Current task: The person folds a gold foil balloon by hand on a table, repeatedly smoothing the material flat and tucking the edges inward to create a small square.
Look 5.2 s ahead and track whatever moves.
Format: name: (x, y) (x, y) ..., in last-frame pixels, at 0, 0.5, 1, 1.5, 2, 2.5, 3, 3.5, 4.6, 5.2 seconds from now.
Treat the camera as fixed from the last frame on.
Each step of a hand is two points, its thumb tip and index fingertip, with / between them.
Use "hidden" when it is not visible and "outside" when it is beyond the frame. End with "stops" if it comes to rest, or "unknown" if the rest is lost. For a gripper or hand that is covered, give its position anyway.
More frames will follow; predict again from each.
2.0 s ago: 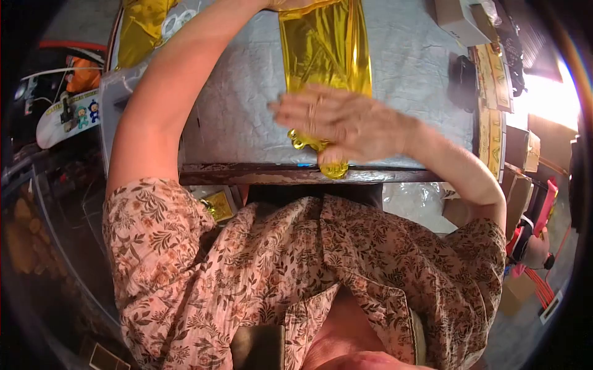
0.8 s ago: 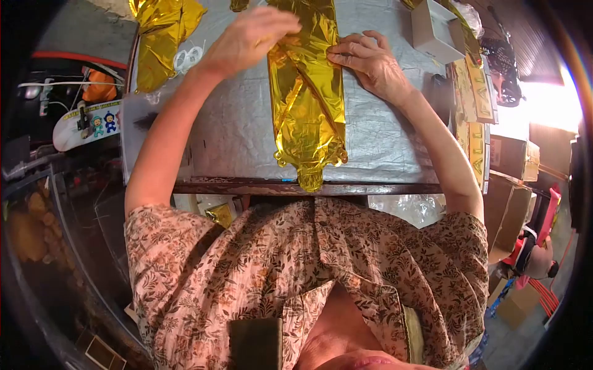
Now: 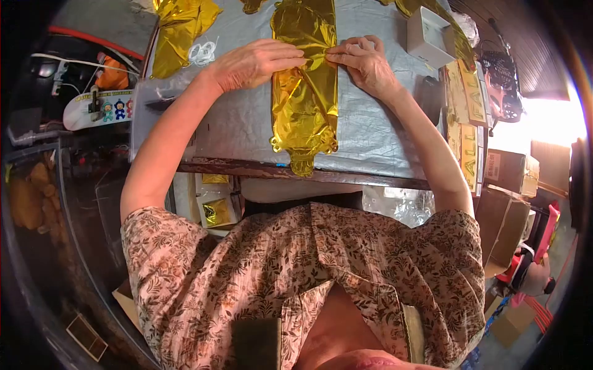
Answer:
gold foil balloon: (305, 67) (305, 69) (307, 27) (304, 27) (300, 28) (303, 24) (300, 26) (300, 26) (296, 29) (302, 21)
left hand: (275, 66)/(304, 58) (280, 72)/(302, 56) (286, 38)/(274, 51) (288, 44)/(281, 41) (286, 43)/(269, 49) (276, 41)/(269, 40) (274, 47)/(267, 48) (274, 49)/(266, 50) (270, 25)/(270, 11) (291, 40)/(289, 19)
right hand: (346, 62)/(329, 56) (349, 62)/(330, 53) (334, 48)/(333, 42) (332, 42)/(332, 38) (331, 42)/(335, 41) (332, 47)/(342, 45) (331, 49)/(340, 51) (332, 50)/(341, 50) (326, 28)/(338, 11) (330, 17)/(338, 14)

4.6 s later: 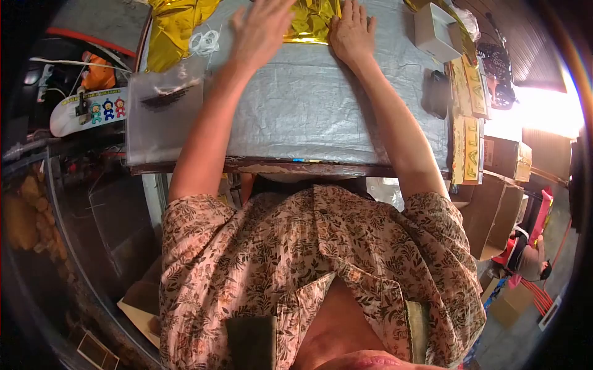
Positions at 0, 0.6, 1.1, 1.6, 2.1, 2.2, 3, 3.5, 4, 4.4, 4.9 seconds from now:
gold foil balloon: (309, 18) (312, 10) (313, 5) outside (400, 9) (409, 15) (430, 49) (426, 44) (366, 47) (332, 55) (319, 88)
left hand: (284, 13)/outside (302, 29)/(299, 8) (302, 28)/(297, 8) (254, 2)/(256, 0) (338, 53)/(318, 25) (347, 63)/(324, 33) (345, 120)/(331, 110) (341, 106)/(319, 57) (353, 56)/(344, 24) (299, 56)/(315, 44) (285, 66)/(313, 57)
right hand: (336, 19)/(348, 2) (340, 7)/(347, 5) outside/(341, 3) outside (444, 19)/(433, 3) (450, 27)/(439, 8) (471, 56)/(470, 34) (472, 52)/(470, 38) (423, 45)/(415, 34) (374, 58)/(368, 48) (354, 85)/(348, 76)

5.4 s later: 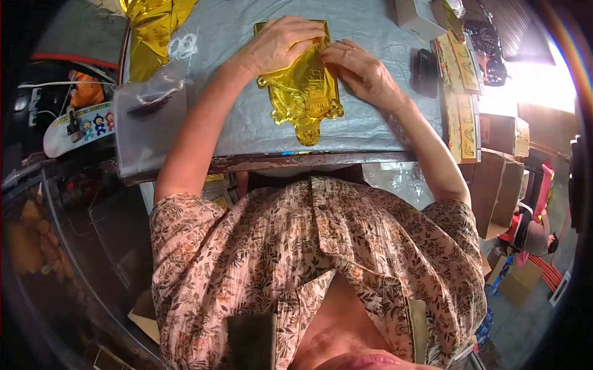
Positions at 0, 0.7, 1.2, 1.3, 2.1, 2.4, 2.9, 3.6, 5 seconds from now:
gold foil balloon: (300, 76) (298, 74) (298, 76) (300, 76) (295, 44) (298, 48) (301, 46) (303, 48) (315, 40)
left hand: (311, 44)/(321, 32) (245, 17)/(247, 10) (253, 48)/(279, 29) (257, 47)/(285, 30) (252, 0)/(248, 4) (286, 60)/(279, 42) (277, 34)/(276, 27) (281, 31)/(282, 21) (289, 39)/(295, 28)
right hand: (343, 68)/(329, 57) (328, 51)/(321, 43) (335, 47)/(323, 41) (337, 48)/(323, 39) (321, 9)/(320, 8) (322, 5)/(323, 3) (306, 23)/(313, 4) (302, 27)/(305, 8) (335, 8)/(337, 7)

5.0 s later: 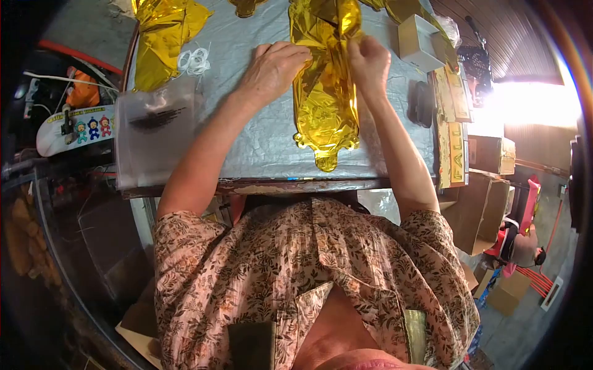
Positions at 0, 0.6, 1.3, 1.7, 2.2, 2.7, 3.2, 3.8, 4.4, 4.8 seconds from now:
left hand: (301, 66)/(308, 56) (332, 36)/(338, 32) (330, 43)/(347, 32) (329, 42)/(344, 34) (325, 62)/(331, 48) (337, 48)/(343, 31) (336, 44)/(341, 27) (309, 14)/(314, 6) (329, 38)/(335, 26) outside
right hand: (347, 40)/(348, 38) (375, 47)/(372, 49) (382, 50)/(376, 37) (372, 56)/(367, 41) (339, 64)/(319, 28) (368, 57)/(354, 30) stops

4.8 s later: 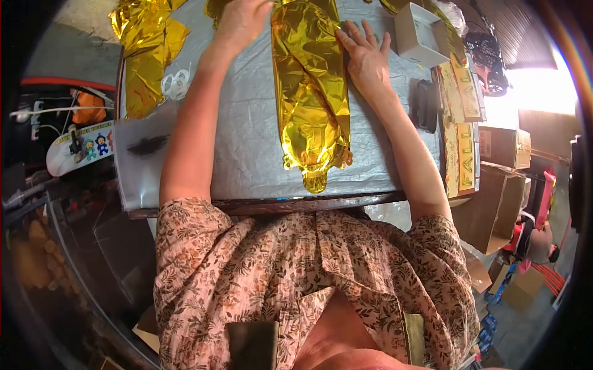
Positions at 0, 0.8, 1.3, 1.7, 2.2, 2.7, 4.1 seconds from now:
left hand: (273, 3)/outside (300, 96)/(303, 83) (285, 62)/(289, 51) (281, 48)/(288, 37) (324, 31)/(336, 24) (323, 29)/(337, 20) (337, 27)/(337, 16)
right hand: (359, 56)/(338, 29) (342, 46)/(335, 29) (325, 54)/(338, 29) (323, 62)/(341, 29) (322, 64)/(340, 29) (305, 113)/(295, 71) (331, 67)/(333, 38)

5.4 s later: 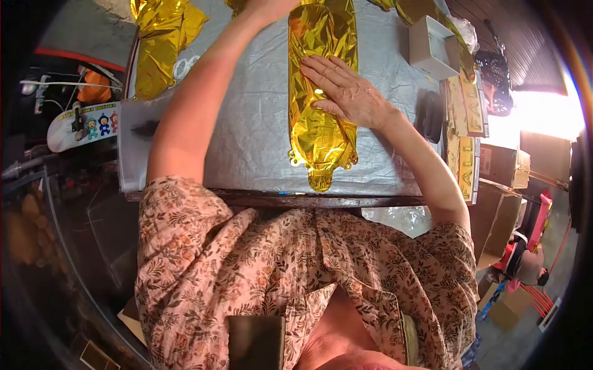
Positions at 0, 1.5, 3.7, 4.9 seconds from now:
gold foil balloon: (322, 81) (324, 83) (324, 95) (323, 83)
left hand: outside (310, 50)/(305, 38) (339, 38)/(353, 38) (280, 93)/(304, 84)
right hand: (316, 104)/(304, 67) (353, 61)/(351, 43) (313, 199)/(281, 158) (361, 67)/(348, 57)

